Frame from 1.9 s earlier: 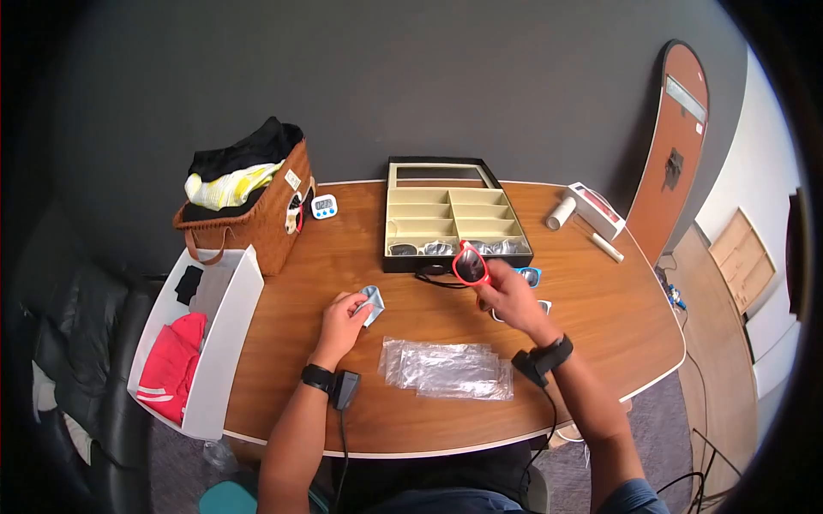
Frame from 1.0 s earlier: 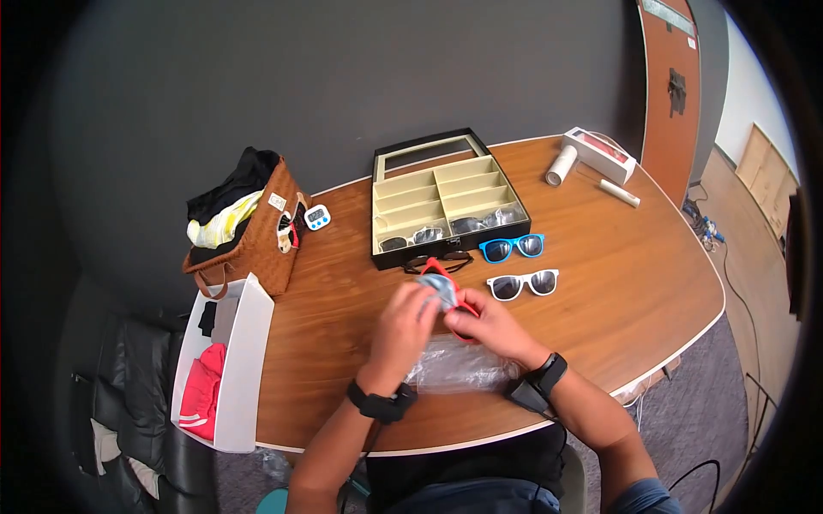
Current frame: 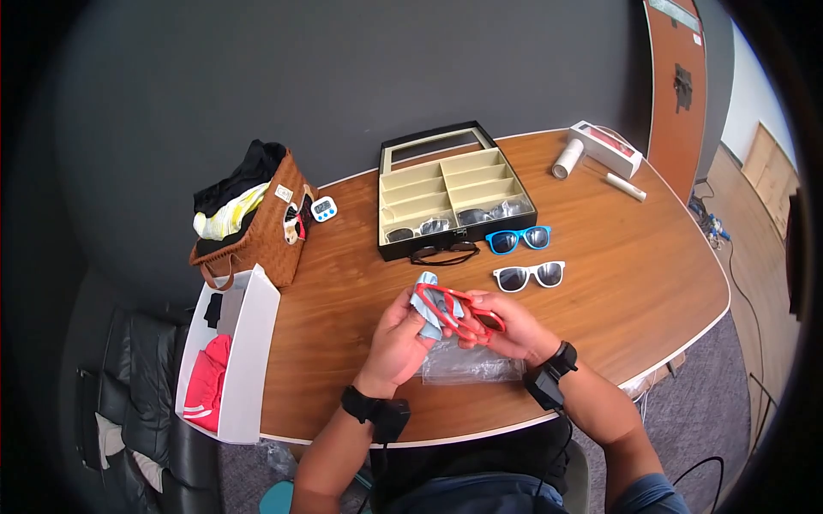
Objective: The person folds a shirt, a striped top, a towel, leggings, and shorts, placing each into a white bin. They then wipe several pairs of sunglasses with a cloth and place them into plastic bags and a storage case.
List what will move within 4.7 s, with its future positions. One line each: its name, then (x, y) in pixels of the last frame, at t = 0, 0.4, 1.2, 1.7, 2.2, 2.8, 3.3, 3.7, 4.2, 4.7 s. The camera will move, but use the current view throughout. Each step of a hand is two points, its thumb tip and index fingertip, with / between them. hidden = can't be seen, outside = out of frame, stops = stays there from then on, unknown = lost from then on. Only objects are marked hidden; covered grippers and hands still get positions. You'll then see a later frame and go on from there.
red sunglasses: (460, 312) (464, 310) (462, 310) (476, 290) (471, 295) (489, 254) (572, 340) (555, 356) (555, 361) (537, 366)
light blue cleaning cloth: (431, 305) (416, 288) (455, 290) (388, 295) (381, 297) stops
left hand: (422, 306)/(434, 283) (409, 291)/(418, 264) (447, 304)/(444, 293) (385, 305)/(379, 294) (420, 298)/(423, 313) (487, 328)/(475, 339) (518, 369)/(496, 376) (504, 374)/(487, 378) (504, 373)/(487, 378) (516, 376)/(494, 383)
right hand: (475, 294)/(466, 316) (471, 300)/(462, 319) (464, 295)/(451, 327) (481, 273)/(466, 303) (479, 280)/(458, 311) (492, 282)/(484, 276) (583, 362)/(583, 333) (571, 368)/(568, 345) (574, 372)/(566, 348) (557, 378)/(551, 355)

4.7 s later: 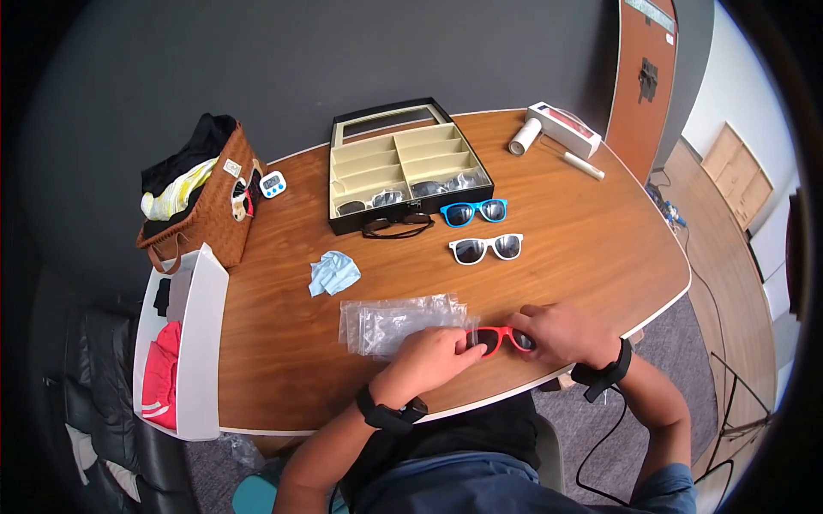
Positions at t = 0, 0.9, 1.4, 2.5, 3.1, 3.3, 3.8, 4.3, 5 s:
red sunglasses: (502, 338) (481, 338) (462, 329) (365, 157) (359, 186) (360, 180) (359, 187) (359, 186) (369, 185)
clear plastic bag: (422, 328) (404, 331) (400, 324) (358, 157) (353, 186) (355, 180) (355, 187) (357, 185) (369, 183)
left hand: (481, 350)/(458, 358) (458, 359)/(442, 354) (453, 342)/(446, 340) (383, 286)/(386, 290) stops
right hand: (524, 350)/(516, 327) (502, 357)/(498, 325) (475, 348)/(463, 305) (367, 156)/(364, 156) (362, 186)/(366, 182) (362, 179)/(366, 177) (363, 187)/(363, 182) (393, 190)/(388, 186) (397, 184)/(392, 179)

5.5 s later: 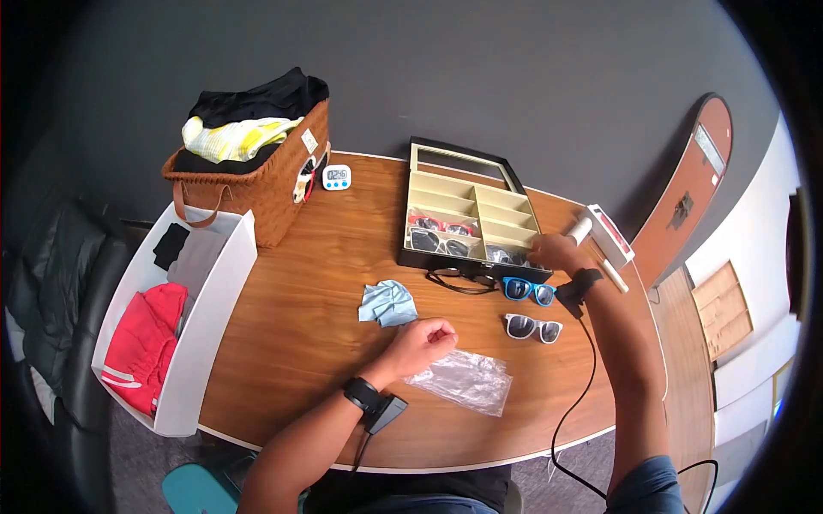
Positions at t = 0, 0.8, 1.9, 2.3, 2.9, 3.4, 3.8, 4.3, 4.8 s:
white sunglasses: (534, 328) (534, 328) (534, 334) (514, 325) (496, 339) (491, 345) (492, 331) (507, 356) (542, 331)
light blue cleaning cloth: (387, 303) (387, 303) (387, 303) (387, 303) (385, 302) (498, 324) (497, 341) (501, 369) (513, 403)
left hand: (455, 339)/(452, 344) (455, 340)/(454, 344) (446, 327)/(444, 332) (394, 290)/(397, 288) (375, 298)/(369, 287) (507, 363)/(513, 349) (507, 379)/(506, 373) (497, 346)/(500, 341) (498, 372)/(505, 371)
right hand: (530, 260)/(537, 255) (511, 247)/(511, 245) (539, 344)/(539, 330) (511, 330)/(507, 332) (499, 358)/(494, 349) (518, 333)/(489, 353) (519, 325)/(489, 345) (519, 358)/(505, 365) (537, 323)/(530, 340)

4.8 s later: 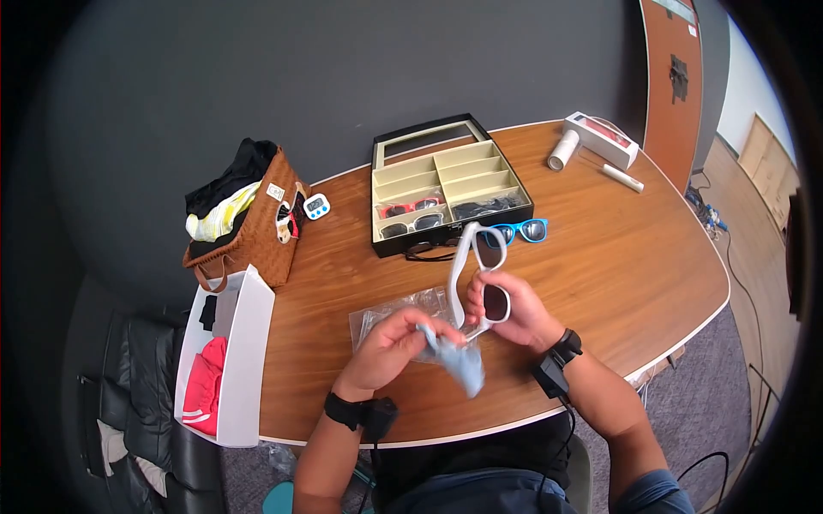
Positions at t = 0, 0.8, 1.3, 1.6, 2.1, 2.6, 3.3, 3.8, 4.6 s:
white sunglasses: (490, 276) (468, 313) (479, 287) (471, 291) (458, 308) (464, 289) (467, 299) (470, 328) (416, 306)
light blue cleaning cloth: (459, 361) (457, 328) (350, 288) (334, 286) stops
clear plastic bag: (405, 332) (405, 332) (405, 332) (405, 332) (405, 332) (401, 331) (393, 330) (393, 329) (416, 312)
left hand: (425, 333)/(436, 330) (458, 313)/(454, 305) (344, 285)/(338, 280) (412, 359)/(403, 334) (404, 293)/(407, 311) (452, 336)/(435, 342) (441, 343)/(432, 344) (424, 331)/(420, 334) (398, 303)/(401, 309)
right hand: (485, 270)/(480, 290) (463, 298)/(449, 333) (478, 267)/(465, 299) (469, 274)/(455, 304) (465, 286)/(447, 320) (465, 297)/(455, 290) (474, 335)/(468, 305) (488, 353)/(474, 325) (463, 327)/(455, 275)

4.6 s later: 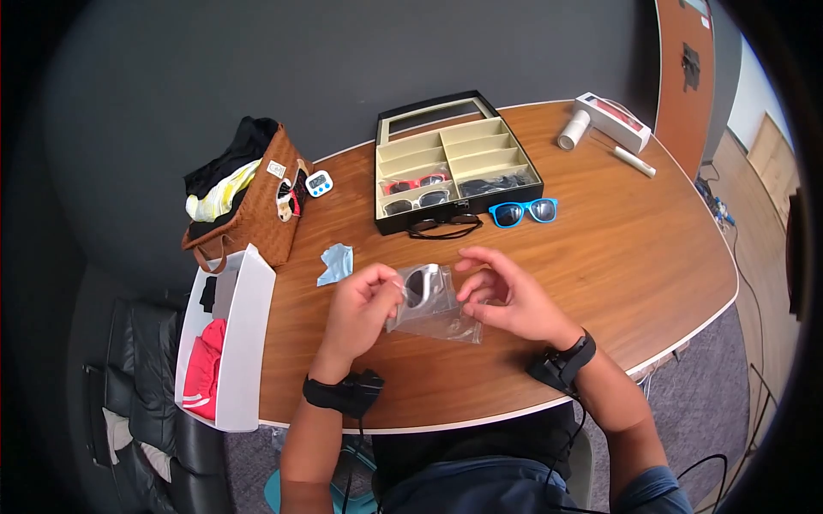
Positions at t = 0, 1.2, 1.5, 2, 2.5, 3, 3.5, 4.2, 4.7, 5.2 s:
white sunglasses: (419, 287) (500, 163) (498, 166) (498, 164) (476, 170) (489, 167) stops
black sunglasses: (445, 226) (445, 226) (445, 226) (445, 226) (445, 226) (447, 247) (461, 227) (465, 295) (457, 289) (473, 262)
light blue cleaning cloth: (336, 263) (336, 263) (336, 263) (336, 263) (336, 263) (341, 267) (341, 251) (434, 256) (429, 248) (467, 290)
clear plastic bag: (419, 293) (494, 163) (493, 167) (495, 165) (474, 170) (489, 166) stops
left hand: (400, 284)/(404, 290) (373, 270)/(380, 279) (373, 268)/(379, 279) (373, 270)/(380, 280) (349, 259)/(354, 258) (342, 280)/(340, 275) (341, 265)/(336, 260) (446, 286)/(447, 277) (427, 272)/(429, 260) (453, 317)/(455, 312)
right hand: (468, 310)/(461, 254) (496, 157)/(491, 151) (489, 160)/(488, 157) (487, 164)/(490, 159) (455, 170)/(454, 162) (441, 259)/(440, 232) (451, 252)/(453, 242) (449, 304)/(454, 270) (453, 287)/(447, 252) (478, 249)/(474, 231)

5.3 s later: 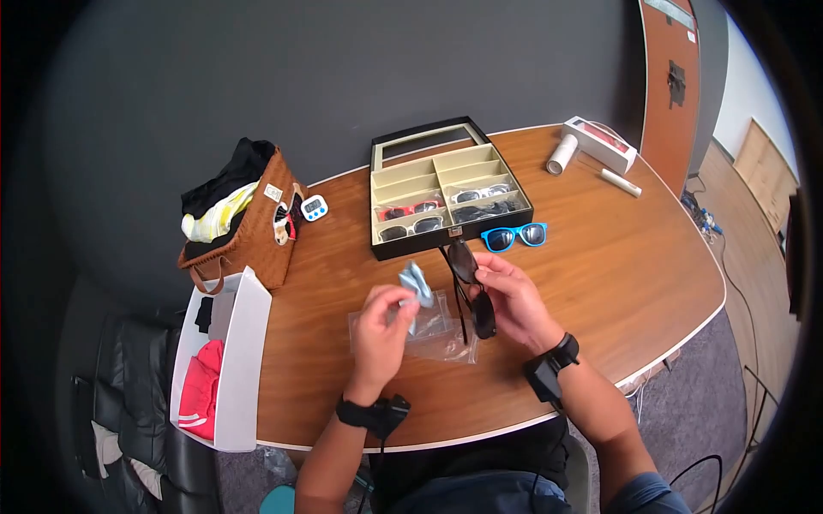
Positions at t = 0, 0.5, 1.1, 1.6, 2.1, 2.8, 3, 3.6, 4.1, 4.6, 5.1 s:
black sunglasses: (472, 289) (471, 290) (451, 321) (455, 313) (462, 303) (447, 319) (451, 320) (458, 271) (464, 284) (452, 316) (444, 323)
light blue cleaning cloth: (415, 287) (440, 306) (421, 288) (437, 290) (394, 287) (349, 265) stops
clear plastic bag: (414, 323) (414, 323) (414, 323) (414, 323) (414, 323) (414, 323) (414, 323) (385, 320) (389, 320) (369, 317) (381, 314)
left hand: (413, 303)/(412, 297) (429, 304)/(433, 298) (415, 284)/(415, 270) (441, 309)/(438, 300) (382, 299)/(384, 293) (389, 289)/(407, 292) (428, 302)/(432, 295) (454, 312)/(433, 313) (421, 312)/(419, 322) (410, 309)/(409, 321) (415, 311)/(407, 315)
right hand: (479, 271)/(468, 257) (466, 287)/(448, 268) (440, 321)/(428, 332) (455, 289)/(440, 327) (466, 277)/(452, 295) (458, 289)/(442, 309) (460, 292)/(441, 312) (476, 299)/(463, 262) (473, 320)/(464, 286) (481, 337)/(462, 304) (471, 340)/(452, 308)

